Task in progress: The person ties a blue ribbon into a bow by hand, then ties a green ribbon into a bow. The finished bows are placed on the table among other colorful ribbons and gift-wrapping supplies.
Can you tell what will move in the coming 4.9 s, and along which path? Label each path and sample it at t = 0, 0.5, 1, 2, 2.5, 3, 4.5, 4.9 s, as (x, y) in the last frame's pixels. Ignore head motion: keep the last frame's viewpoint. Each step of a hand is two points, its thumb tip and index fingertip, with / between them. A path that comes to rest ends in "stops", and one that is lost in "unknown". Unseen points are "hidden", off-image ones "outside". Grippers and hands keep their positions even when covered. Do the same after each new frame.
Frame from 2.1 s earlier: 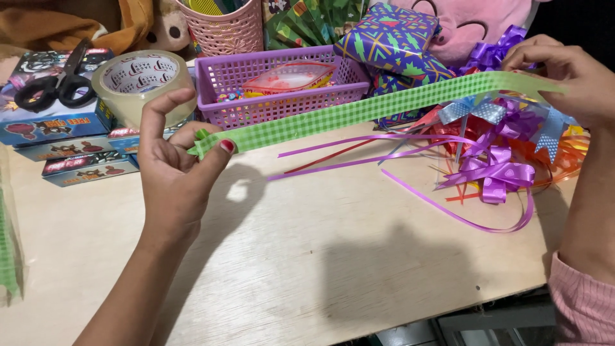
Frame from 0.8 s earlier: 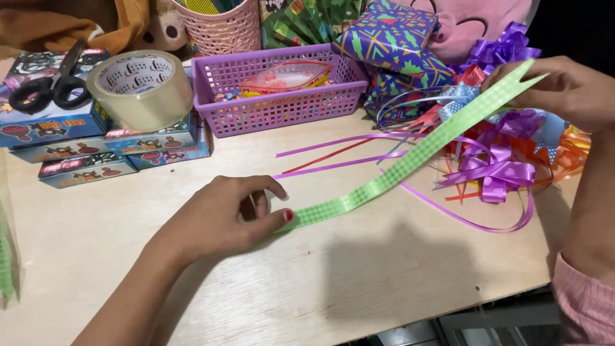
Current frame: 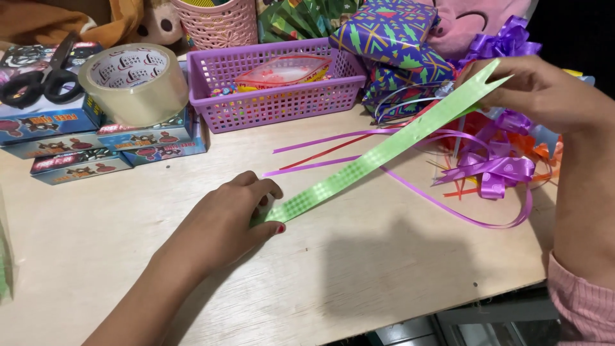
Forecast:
green gingham pull-bow ribbon: (370, 161) (372, 152) (369, 156) (371, 154) (371, 151) (363, 163) (340, 169) (340, 173)
left hand: (280, 229)/(279, 202) (287, 207)/(261, 221) (283, 219)/(265, 232) (279, 223)/(277, 231) (279, 219)/(271, 232) (271, 201)/(265, 200) (254, 222)/(275, 197) (223, 236)/(282, 219)
right hand: (478, 98)/(456, 90) (482, 92)/(461, 85) (493, 81)/(479, 67) (534, 37)/(534, 40) (535, 53)/(526, 62) (490, 78)/(480, 88) (488, 54)/(491, 53) (489, 55)/(494, 53)

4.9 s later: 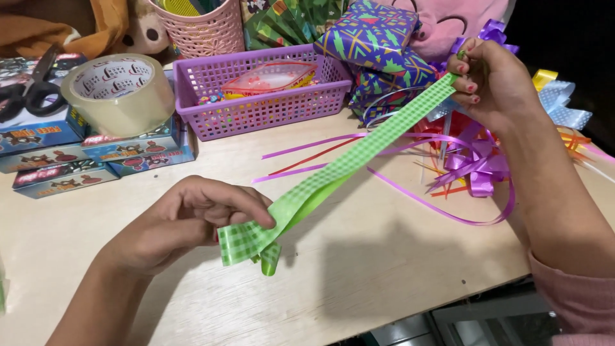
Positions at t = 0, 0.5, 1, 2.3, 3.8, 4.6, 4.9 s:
green gingham pull-bow ribbon: (327, 178) (328, 177) (326, 207) (329, 193) (272, 185) (177, 105) (121, 81)
left hand: (210, 245)/(268, 226) (205, 233)/(252, 228) (266, 206)/(246, 239) (305, 215)/(298, 228) (262, 181)/(278, 161) (195, 129)/(180, 110) (147, 106)/(143, 100)
right hand: (466, 59)/(471, 57) (486, 48)/(491, 46) (453, 74)/(457, 77) (476, 54)/(483, 63) (488, 45)/(494, 48) (442, 73)/(449, 75) (407, 105)/(408, 111)

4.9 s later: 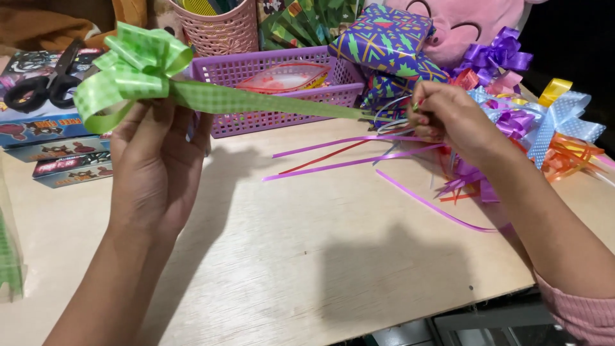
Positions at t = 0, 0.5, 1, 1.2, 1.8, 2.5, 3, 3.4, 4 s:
green gingham pull-bow ribbon: (144, 77) (119, 84) (114, 79) (111, 77) (182, 87) (156, 75) (148, 107) (157, 92) (220, 117)
left hand: (169, 102)/(165, 96) (153, 93)/(149, 80) (141, 90)/(135, 72) (134, 86)/(128, 66) (193, 111)/(200, 95) (242, 132)/(205, 95) (204, 120)/(150, 79) (176, 109)/(99, 71) (241, 131)/(161, 66)
right hand: (421, 108)/(422, 114) (372, 161)/(384, 169) (369, 170)/(381, 179) (368, 172)/(379, 181) (349, 190)/(350, 182) (344, 196)/(343, 199) (344, 189)/(347, 192) (353, 181)/(352, 185) (352, 197)/(333, 141)

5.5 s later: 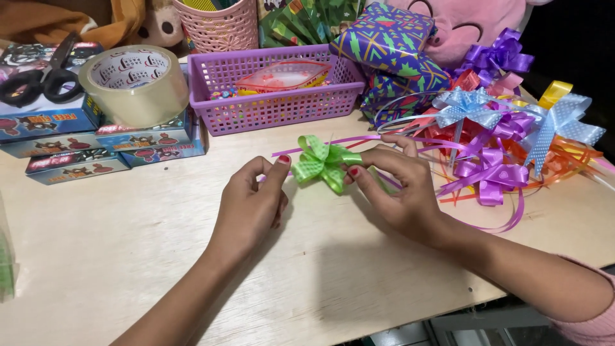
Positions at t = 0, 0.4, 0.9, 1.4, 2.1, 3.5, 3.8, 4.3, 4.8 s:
green gingham pull-bow ribbon: (324, 163) (300, 150) (262, 132) (279, 158) (292, 171) (329, 196) (322, 191) (313, 176) (218, 122)
left hand: (287, 161)/(285, 188) (295, 162)/(327, 167) (274, 159)/(293, 136) (298, 180)/(289, 149) (306, 192)/(290, 163) (336, 212)/(337, 193) (332, 207)/(332, 188) (311, 191)/(306, 173) (232, 151)/(216, 141)
right hand: (352, 171)/(348, 175) (346, 195)/(341, 205) (338, 188)/(334, 206) (336, 186)/(331, 207) (333, 197)/(331, 201) (344, 225)/(363, 242) (343, 224)/(356, 243) (346, 219)/(339, 237) (329, 209)/(337, 228)

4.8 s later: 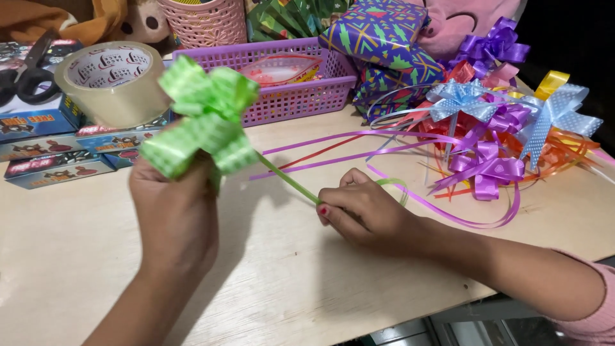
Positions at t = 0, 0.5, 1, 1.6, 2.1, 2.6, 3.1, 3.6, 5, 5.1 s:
green gingham pull-bow ribbon: (204, 120) (6, 64) (9, 97) (312, 176) (319, 189) (312, 190) (315, 193) (328, 198) (498, 228) (498, 228)
left hand: (219, 151)/(201, 140) (18, 79)/(13, 74) outside (310, 199)/(297, 173) (326, 210)/(324, 195) (320, 209)/(313, 190) (323, 212)/(318, 195) (324, 211)/(324, 186) (354, 260)/(361, 235) (357, 267)/(363, 235)
right hand: (322, 208)/(331, 227) (382, 165)/(409, 180) (449, 136)/(461, 163) (342, 195)/(335, 173) (335, 208)/(330, 214) (328, 220)/(315, 217) (333, 219)/(321, 220) (333, 215)/(335, 208) (470, 107)/(450, 108) (454, 117)/(438, 119)

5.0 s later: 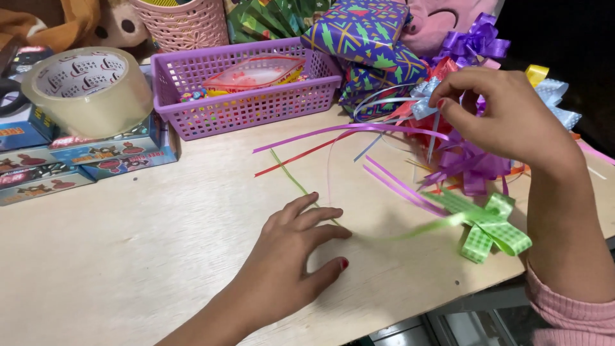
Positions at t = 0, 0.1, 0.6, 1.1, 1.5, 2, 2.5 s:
green gingham pull-bow ribbon: (485, 224) (485, 224) (485, 224) (453, 170) (440, 157) (449, 189) (449, 189)
left hand: (343, 263)/(350, 237) (346, 269)/(351, 237) (354, 270)/(343, 220) (350, 253)/(348, 218) (343, 245)/(342, 218) (159, 252)/(174, 218) outside
right hand: (452, 105)/(433, 106) (436, 114)/(421, 117) (515, 246)/(497, 219) (438, 214)/(426, 191) (403, 179)/(411, 186) (204, 272)/(223, 259) outside

